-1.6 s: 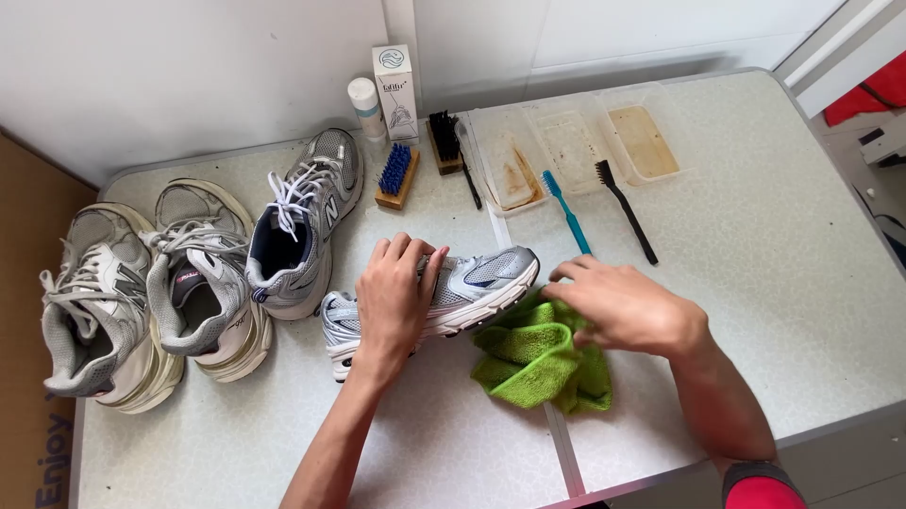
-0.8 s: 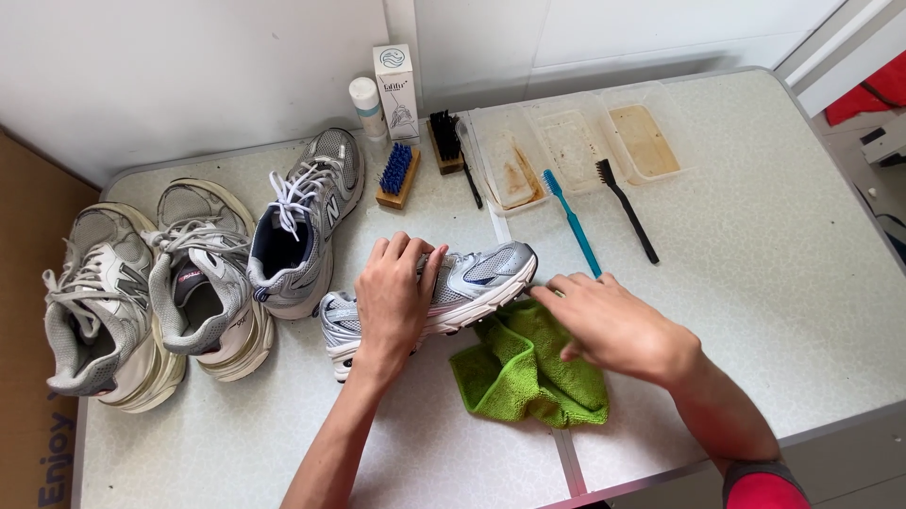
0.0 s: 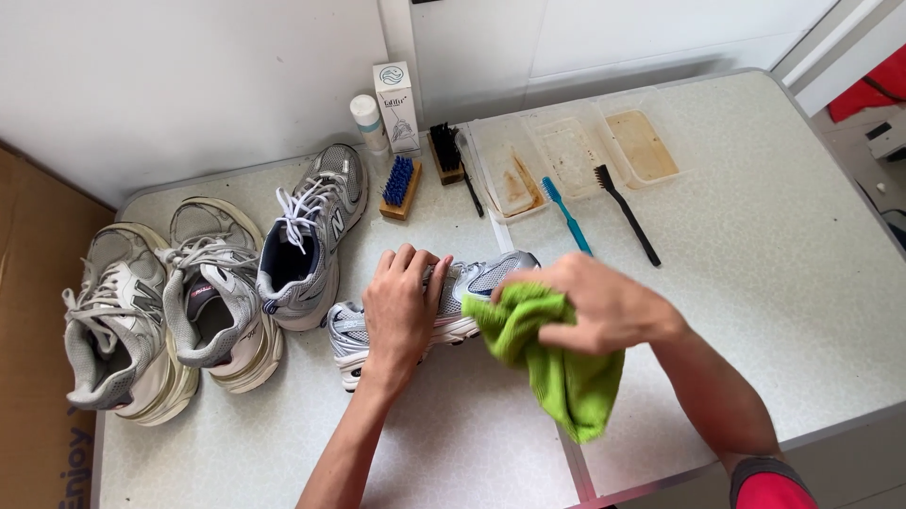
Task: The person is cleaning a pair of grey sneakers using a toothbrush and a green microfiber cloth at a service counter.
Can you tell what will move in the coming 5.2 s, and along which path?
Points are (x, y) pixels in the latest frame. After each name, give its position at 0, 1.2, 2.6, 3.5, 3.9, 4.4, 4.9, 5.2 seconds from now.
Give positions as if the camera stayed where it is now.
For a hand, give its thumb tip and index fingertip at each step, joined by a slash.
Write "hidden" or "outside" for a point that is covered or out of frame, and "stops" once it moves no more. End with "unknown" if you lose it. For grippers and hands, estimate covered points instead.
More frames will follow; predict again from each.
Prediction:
green microfiber cloth: (558, 353) (502, 308) (555, 293) (540, 294) (526, 296) (511, 296) (516, 302) (533, 311)
right hand: (541, 330)/(497, 306) (487, 307)/(477, 279) (525, 278)/(500, 249) (521, 278)/(512, 248) (516, 286)/(493, 260) (507, 304)/(479, 298) (503, 312)/(487, 320) (545, 325)/(505, 318)

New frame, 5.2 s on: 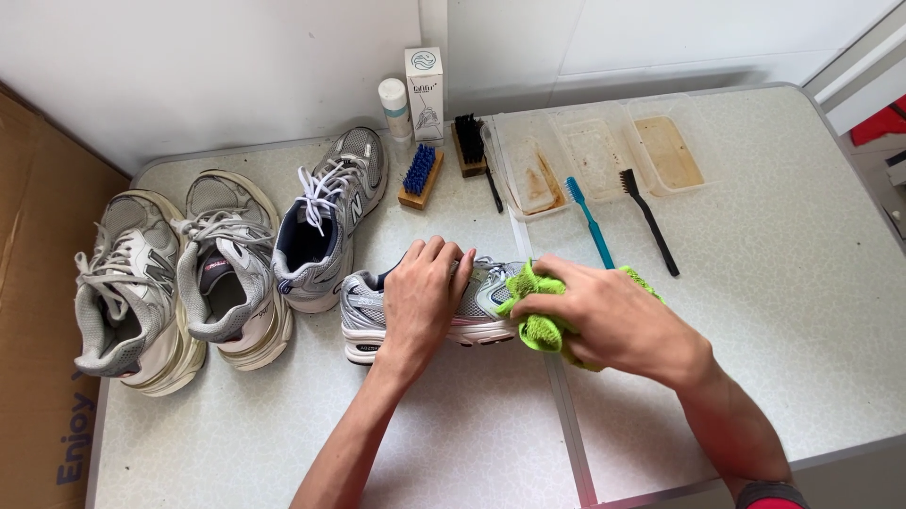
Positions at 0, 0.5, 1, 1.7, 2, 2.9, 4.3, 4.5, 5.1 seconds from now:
green microfiber cloth: (555, 311) (566, 304) (527, 294) (564, 319) (572, 305) (576, 323) (566, 324) (606, 346) (600, 342)
right hand: (566, 326)/(526, 315) (539, 267)/(588, 284) (497, 307)/(500, 285) (553, 335)/(533, 318) (557, 309)/(536, 259) (589, 339)/(547, 328) (553, 334)/(531, 331) (592, 349)/(566, 341) (577, 324)/(551, 240)

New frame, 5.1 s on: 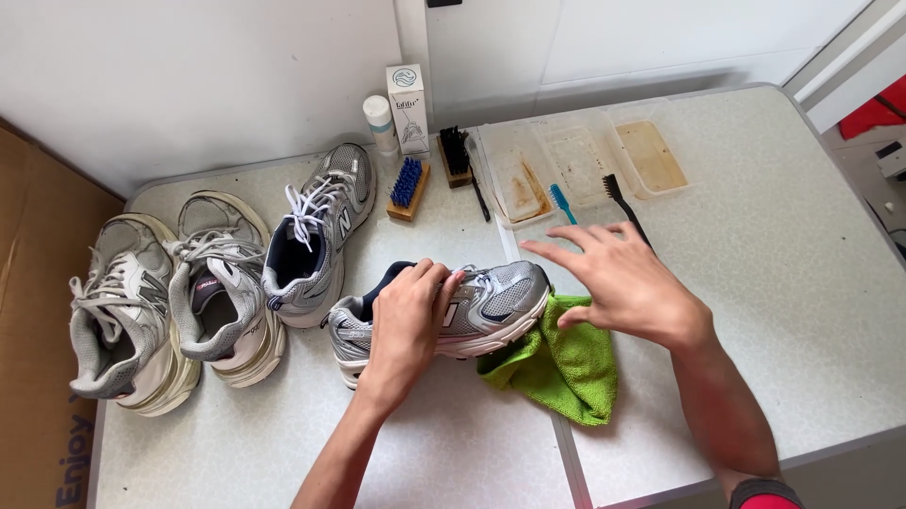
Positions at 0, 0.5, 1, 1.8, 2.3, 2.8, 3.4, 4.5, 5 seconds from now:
silver and navy New Balance sneaker: (442, 314) (429, 318) (436, 326) (428, 322) (424, 310) (428, 298) stops
teal toothbrush: (565, 208) (565, 208) (565, 208) (565, 208) (565, 208) (565, 208) (551, 220) (575, 191) (548, 236)
left hand: (459, 273)/(450, 292) (507, 323)/(507, 313) (540, 392)/(542, 382) (524, 340)/(523, 352) (501, 320)/(519, 303) (494, 310)/(499, 293) (499, 309)/(517, 303) (499, 317)/(510, 310) (497, 318)/(513, 315)
right hand: (559, 330)/(530, 248) (539, 340)/(500, 288) (548, 310)/(488, 275) (553, 292)/(492, 278) (542, 294)/(509, 273) (598, 264)/(609, 233) (592, 249)/(587, 244) (608, 200)/(589, 194) (573, 226)/(554, 234)

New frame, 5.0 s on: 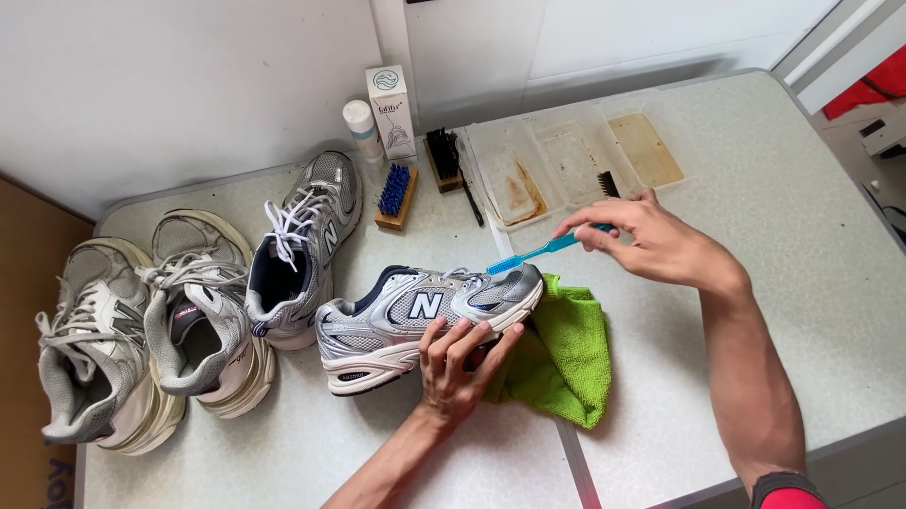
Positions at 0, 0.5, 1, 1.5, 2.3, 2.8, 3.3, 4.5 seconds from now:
teal toothbrush: (549, 247) (542, 270) (540, 274) (534, 273) (537, 272) (554, 265) (550, 267) (555, 274)
left hand: (497, 332)/(515, 329) (493, 331)/(501, 316) (492, 338)/(509, 319) (501, 330)/(505, 318) (492, 339)/(511, 321) (506, 335)/(507, 318) (490, 333)/(505, 325) (494, 340)/(495, 341)
right hand: (574, 234)/(553, 241) (559, 262)/(535, 263) (530, 269)/(535, 273) (511, 283)/(514, 279) (511, 273)/(510, 277) (544, 269)/(541, 269) (536, 275)/(540, 285) (543, 273)/(576, 287)

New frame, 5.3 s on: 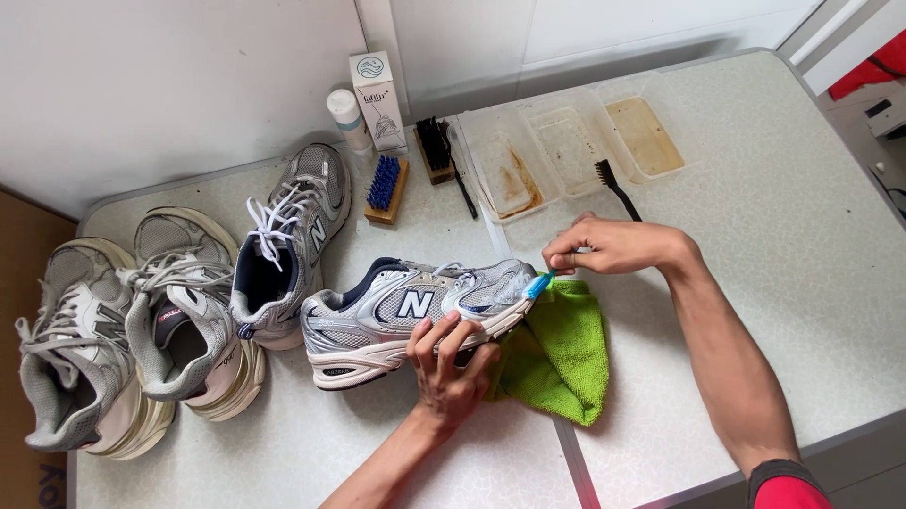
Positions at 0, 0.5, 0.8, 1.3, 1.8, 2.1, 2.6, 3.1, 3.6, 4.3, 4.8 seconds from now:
teal toothbrush: (555, 269) (544, 251) (549, 255) (540, 253) (541, 255) (538, 264) (544, 250) (556, 251) (541, 267) (522, 272) (544, 273)
left hand: (498, 339)/(492, 347) (485, 333)/(484, 342) (478, 332)/(485, 346) (482, 331)/(486, 347) (493, 339)/(486, 357) (494, 341)/(486, 358) (495, 340)/(489, 352) (506, 347)/(495, 351) (473, 338)/(481, 347) (472, 341)/(485, 349) (483, 348)/(483, 359)
right hand: (545, 269)/(574, 279) (539, 245)/(555, 263) (549, 250)/(568, 262) (531, 247)/(557, 261) (524, 253)/(566, 265) (516, 266)/(557, 282) (527, 247)/(563, 261) (535, 251)/(572, 265) (527, 275)/(553, 286) (497, 283)/(512, 285) (543, 273)/(561, 287)

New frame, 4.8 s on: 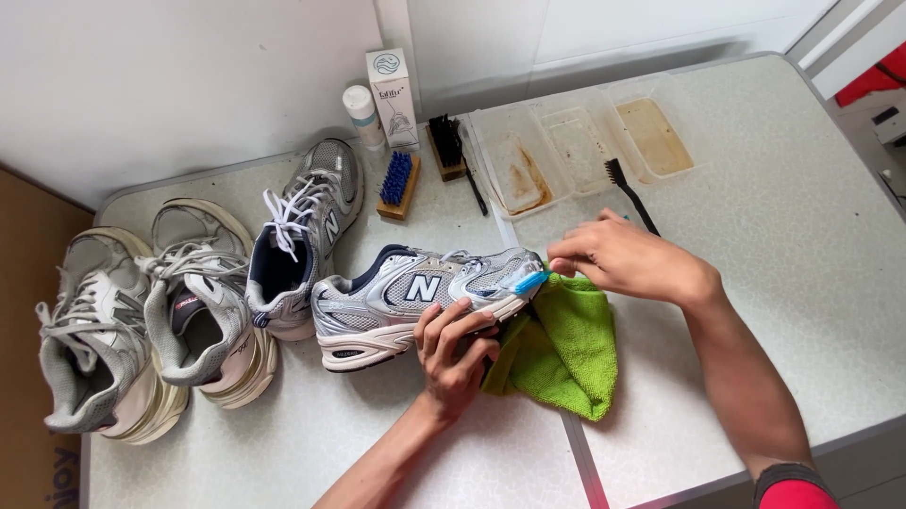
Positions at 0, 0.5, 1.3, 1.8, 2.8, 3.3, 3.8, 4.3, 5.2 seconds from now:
teal toothbrush: (556, 267) (561, 246) (557, 255) (554, 270) (555, 251) (551, 250) (557, 256) (553, 250) (549, 257)
right hand: (556, 267)/(573, 281) (557, 246)/(577, 257) (546, 254)/(562, 277) (550, 271)/(566, 287) (550, 249)/(574, 256) (545, 246)/(565, 255) (552, 251)/(575, 261) (549, 246)/(570, 259) (549, 248)/(562, 265)

